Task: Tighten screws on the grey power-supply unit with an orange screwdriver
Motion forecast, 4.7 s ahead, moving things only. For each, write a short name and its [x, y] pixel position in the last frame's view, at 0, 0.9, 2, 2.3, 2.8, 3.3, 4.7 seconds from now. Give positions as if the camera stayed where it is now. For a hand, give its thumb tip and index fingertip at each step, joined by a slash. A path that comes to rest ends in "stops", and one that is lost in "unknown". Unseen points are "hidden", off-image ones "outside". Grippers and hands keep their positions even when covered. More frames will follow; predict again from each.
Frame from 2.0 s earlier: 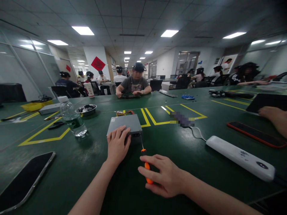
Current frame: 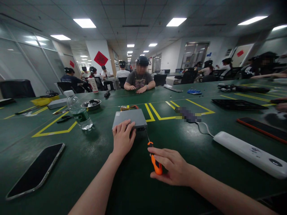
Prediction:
orange and black screwdriver: [152, 151] [153, 150] [158, 146] [158, 145] [156, 149] [155, 149] [145, 148]
right hand: [154, 176]/[152, 160] [154, 172]/[154, 160] [160, 153]/[159, 150] [159, 151]/[162, 153] [158, 156]/[158, 155] [158, 157]/[157, 155] [148, 155]/[144, 156]

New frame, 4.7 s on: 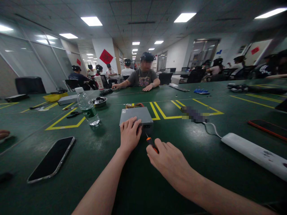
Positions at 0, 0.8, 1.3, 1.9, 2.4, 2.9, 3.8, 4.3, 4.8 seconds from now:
orange and black screwdriver: [152, 145] [148, 148] [145, 147] [147, 147] [149, 147] [148, 147] [149, 146] [147, 148] [152, 144]
right hand: [155, 151]/[151, 152] [148, 168]/[140, 162] [146, 172]/[141, 163] [147, 172]/[146, 163] [149, 169]/[148, 162] [149, 171]/[150, 161] [151, 171]/[146, 156] [148, 172]/[143, 155] [158, 158]/[153, 146]

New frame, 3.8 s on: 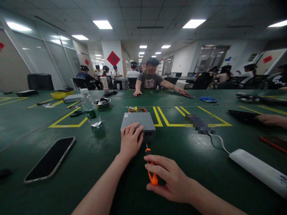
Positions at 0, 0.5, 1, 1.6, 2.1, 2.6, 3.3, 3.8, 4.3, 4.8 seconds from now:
right hand: [150, 187]/[146, 169] [147, 187]/[143, 167] [159, 172]/[154, 158] [156, 161]/[154, 162] [149, 157]/[147, 160] [153, 159]/[149, 162] [146, 172]/[143, 171] [152, 173]/[149, 169] [157, 187]/[151, 166] [152, 190]/[144, 169]

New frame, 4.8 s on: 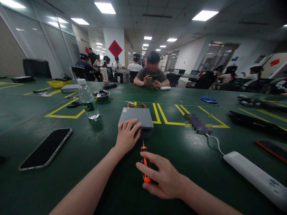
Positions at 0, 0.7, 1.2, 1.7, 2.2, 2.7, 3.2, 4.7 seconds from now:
right hand: [145, 186]/[139, 165] [140, 184]/[140, 168] [142, 180]/[141, 166] [141, 181]/[141, 166] [139, 182]/[140, 170] [138, 184]/[137, 167] [139, 182]/[137, 169] [142, 153]/[145, 156]

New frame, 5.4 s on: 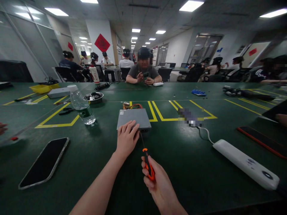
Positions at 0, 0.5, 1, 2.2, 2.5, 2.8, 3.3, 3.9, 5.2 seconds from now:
orange and black screwdriver: [146, 156] [147, 155] [159, 155] [160, 152] [164, 151] [161, 152] [157, 153] stops
right hand: [148, 155]/[144, 159] [148, 151]/[144, 157] [162, 163]/[160, 155] [161, 159]/[158, 153] [166, 158]/[163, 151] [164, 162]/[162, 154] [163, 168]/[153, 156] [159, 167]/[156, 158] [158, 166]/[159, 157]

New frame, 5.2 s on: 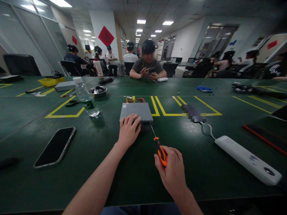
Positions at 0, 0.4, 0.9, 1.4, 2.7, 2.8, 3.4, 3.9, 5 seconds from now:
orange and black screwdriver: [158, 145] [160, 144] [153, 140] [156, 138] [162, 139] [162, 140] [165, 137] [169, 133] [170, 133]
left hand: [139, 125]/[142, 118] [139, 124]/[141, 118] [139, 126]/[141, 118] [140, 126]/[141, 118] [142, 129]/[143, 126] [144, 133]/[142, 133] [143, 133]/[142, 134] [142, 131]/[142, 131] [140, 153]/[140, 147]
right hand: [158, 155]/[160, 148] [162, 154]/[162, 147] [158, 148]/[156, 145] [158, 145]/[157, 142] [165, 145]/[164, 144] [166, 144]/[166, 144] [171, 140]/[170, 140] [176, 131]/[176, 133] [178, 127]/[178, 130]

